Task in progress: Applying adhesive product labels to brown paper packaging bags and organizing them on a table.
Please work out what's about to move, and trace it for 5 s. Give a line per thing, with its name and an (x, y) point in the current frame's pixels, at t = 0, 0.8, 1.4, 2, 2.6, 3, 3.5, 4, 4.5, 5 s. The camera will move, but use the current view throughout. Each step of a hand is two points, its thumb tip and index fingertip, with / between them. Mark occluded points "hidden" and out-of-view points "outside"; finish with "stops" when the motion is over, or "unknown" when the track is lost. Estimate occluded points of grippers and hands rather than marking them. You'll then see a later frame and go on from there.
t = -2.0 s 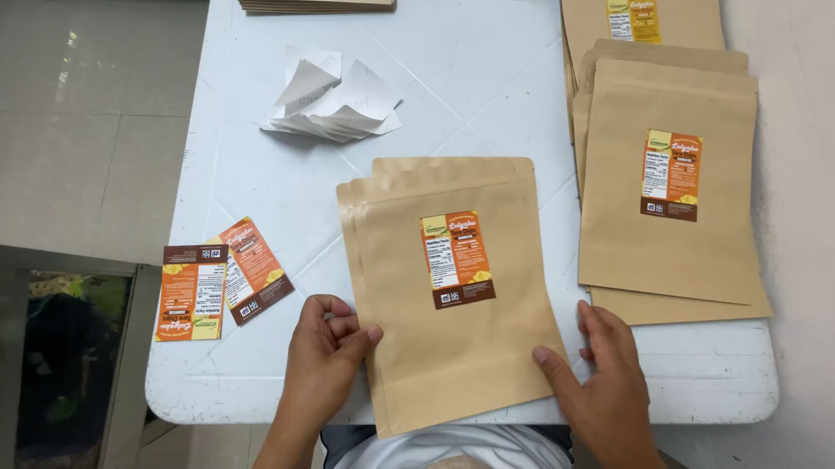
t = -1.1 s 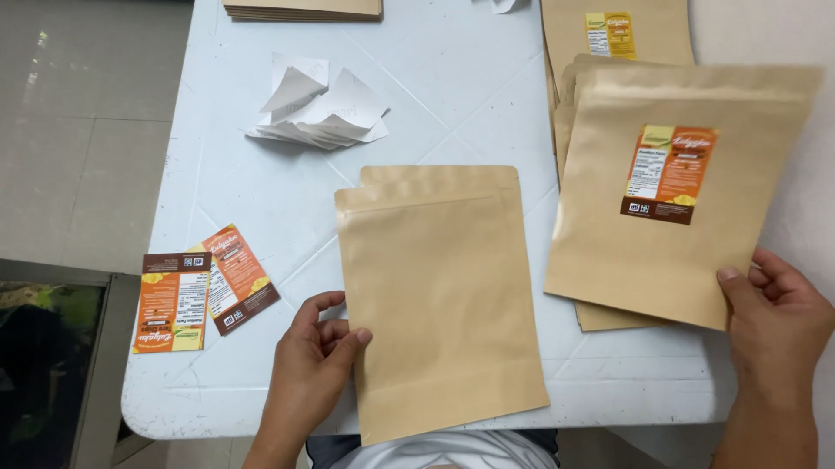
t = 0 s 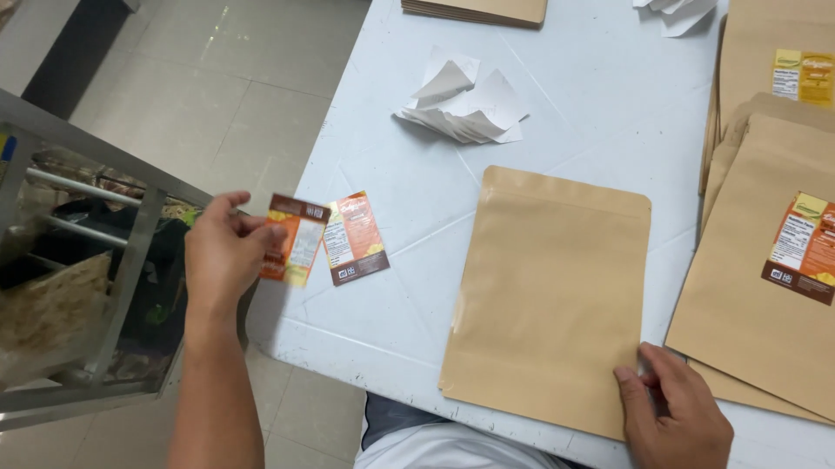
orange product label: (292, 241) (530, 344) (534, 351) (555, 347) (533, 360) (534, 360) (536, 362) (538, 353) (542, 347) (542, 347)
left hand: (276, 231)/(249, 199) (553, 337)/(545, 337) (504, 335)/(526, 340) (542, 343)/(567, 346) (573, 357)/(542, 355) (576, 358)/(545, 360) (577, 361)/(544, 360) (576, 356)/(541, 361) (576, 351)/(544, 357) (575, 347)/(546, 359)
right hand: (625, 367)/(646, 349) (558, 355)/(565, 335) (540, 394)/(536, 358) (572, 359)/(576, 337) (584, 370)/(595, 356) (588, 372)/(605, 362) (589, 369)/(603, 360) (585, 367)/(603, 357) stops

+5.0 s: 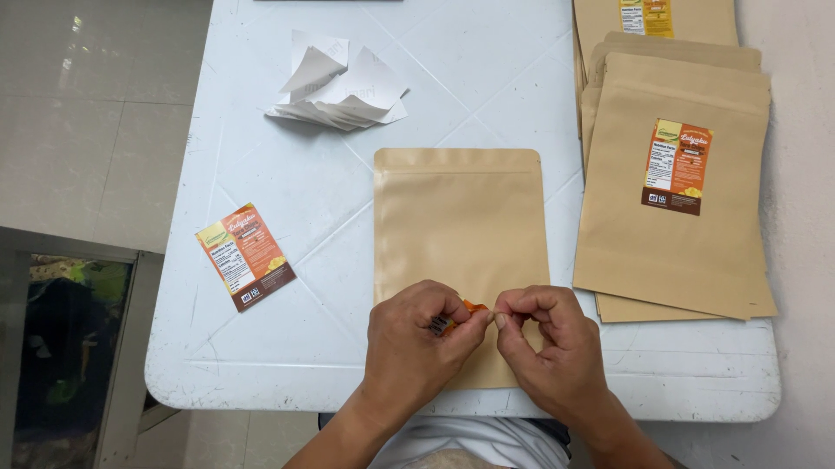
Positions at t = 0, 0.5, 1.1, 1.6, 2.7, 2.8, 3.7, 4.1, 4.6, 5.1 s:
orange product label: (454, 319) (453, 325) (462, 306) (461, 273) (457, 277) (469, 277) (476, 303) (465, 248) (463, 243) (464, 241)
left hand: (483, 312)/(458, 331) (486, 316)/(459, 329) (490, 308)/(467, 315) (489, 311)/(494, 308) (485, 319)/(478, 328) (483, 320)/(478, 332) (465, 298)/(457, 267) (444, 240)/(442, 235) (444, 250)/(441, 219) (453, 256)/(443, 238)
right hand: (501, 321)/(514, 311) (505, 323)/(530, 306) (510, 317)/(538, 302) (515, 310)/(550, 301) (506, 322)/(535, 318) (510, 320)/(543, 314) (490, 325)/(467, 329) (482, 261)/(488, 271) (484, 263)/(500, 268) (485, 261)/(501, 267)

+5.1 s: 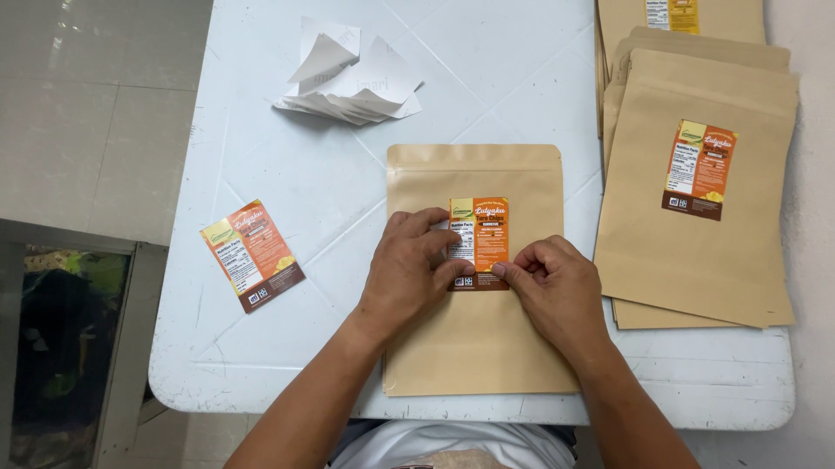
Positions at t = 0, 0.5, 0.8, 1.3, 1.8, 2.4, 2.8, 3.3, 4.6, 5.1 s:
brown paper pouch: (479, 266) (479, 266) (479, 266) (479, 266) (479, 266) (479, 266) (470, 289) (469, 302) outside (673, 213)
orange product label: (479, 244) (477, 247) (475, 248) (476, 249) (479, 251) (479, 232) (455, 259) (449, 263) hidden (680, 194)
orange product label: (253, 255) (253, 255) (253, 255) (253, 255) (253, 255) (253, 255) (253, 255) (253, 255) (253, 255) (236, 259)
white label backing paper: hidden hidden hidden hidden hidden (474, 251) (376, 286) (365, 43) (410, 85) (410, 85)
left hand: (468, 260)/(457, 241) (469, 261)/(459, 240) (468, 262)/(460, 239) (467, 263)/(458, 243) (430, 245)/(446, 204) (464, 265)/(432, 196) (358, 304)/(336, 254) (327, 60)/(294, 51) (219, 284)/(201, 268) (270, 284)/(161, 234)
right hand: (500, 265)/(516, 271) (502, 264)/(517, 270) (498, 258)/(515, 263) (501, 180)/(522, 193) (489, 215)/(485, 209) (485, 216)/(485, 206) (444, 274)/(445, 226) (437, 283)/(446, 223) outside (634, 325)/(664, 290)

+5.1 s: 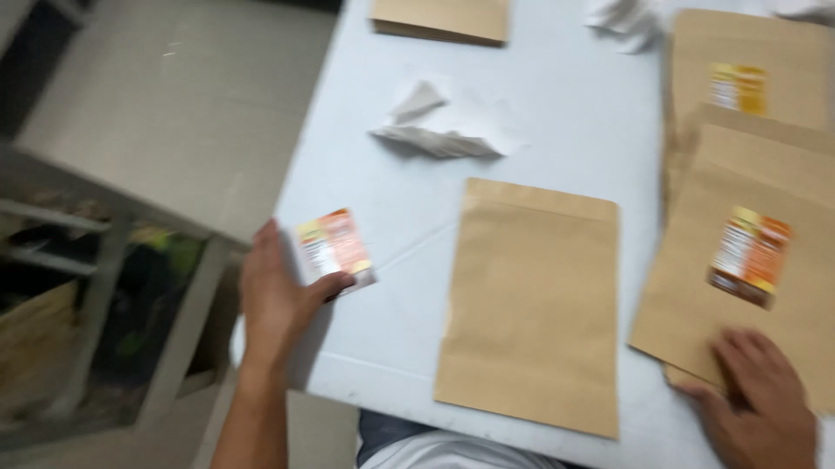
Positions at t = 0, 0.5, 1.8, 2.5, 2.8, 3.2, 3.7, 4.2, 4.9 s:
orange product label: (334, 253) (327, 252) (520, 325) (516, 328) (519, 329) (520, 318) (521, 315) stops
left hand: (349, 281)/(269, 223) (343, 274)/(305, 208) (509, 317)/(512, 317) (541, 325)/(511, 329) (544, 325)/(509, 326) (544, 321)/(511, 323) (544, 320)/(512, 323) (544, 318)/(513, 323) (548, 322)/(526, 309)
right hand: (686, 382)/(721, 353) (683, 350)/(710, 330) (557, 329)/(564, 318) (552, 333)/(568, 321) (554, 335)/(571, 323) (556, 335)/(576, 324) (554, 335)/(574, 327) (554, 333)/(571, 324) (560, 332)/(583, 320)

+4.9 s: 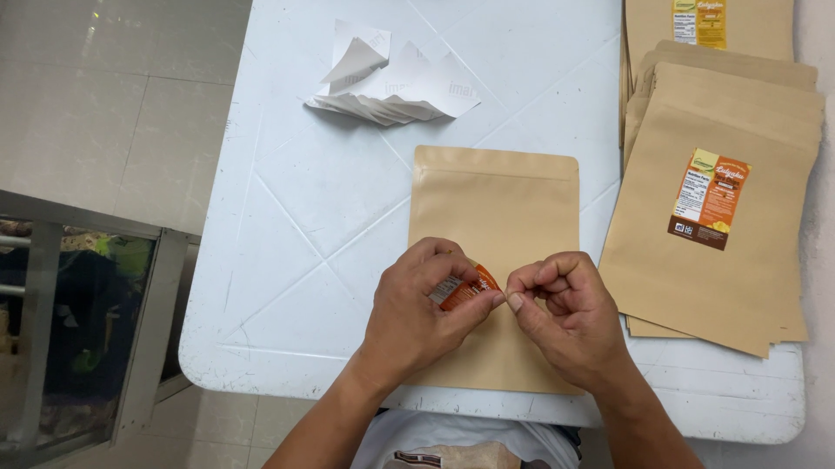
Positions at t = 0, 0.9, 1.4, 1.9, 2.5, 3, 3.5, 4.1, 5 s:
orange product label: (463, 290) (465, 291) (467, 288) (480, 263) (480, 261) (478, 263) (484, 265) (498, 309) (495, 252)
left hand: (500, 295)/(478, 283) (496, 295)/(476, 286) (500, 297)/(478, 284) (504, 306)/(507, 299) (504, 305)/(506, 302) (505, 304)/(504, 309) (504, 315)/(500, 320) (497, 305)/(500, 311) (479, 248)/(465, 207)
right hand: (517, 301)/(539, 286) (512, 307)/(532, 294) (514, 306)/(536, 291) (531, 298)/(560, 282) (525, 303)/(553, 294) (524, 307)/(546, 306) (527, 311)/(560, 297) (510, 362)/(485, 325) (510, 265)/(528, 263)

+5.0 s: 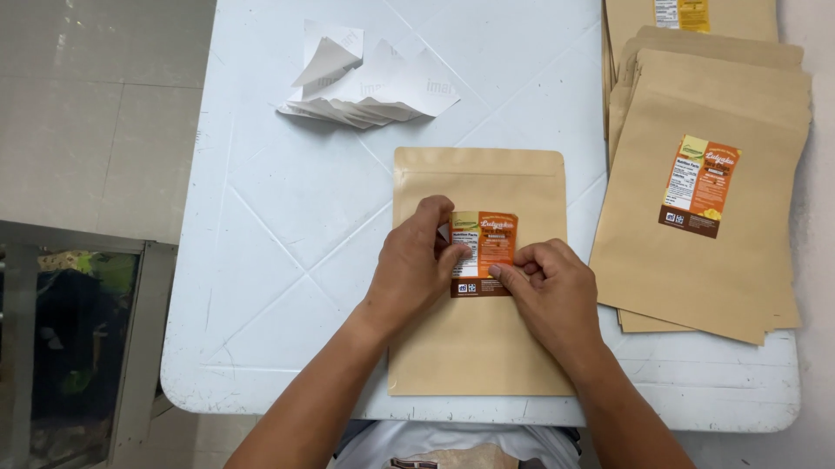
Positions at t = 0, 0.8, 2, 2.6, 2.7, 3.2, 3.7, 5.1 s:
left hand: (466, 250)/(450, 209) (476, 260)/(468, 223) (484, 273)/(469, 230) (484, 274)/(467, 228) (485, 275)/(468, 229) (483, 273)/(468, 229) (454, 225)/(450, 188) (286, 67)/(280, 46)
right hand: (498, 266)/(517, 263) (508, 263)/(520, 269) (510, 264)/(523, 269) (510, 264)/(521, 269) (511, 264)/(521, 269) (504, 205)/(531, 209) (489, 212)/(493, 207) (592, 321)/(590, 308)

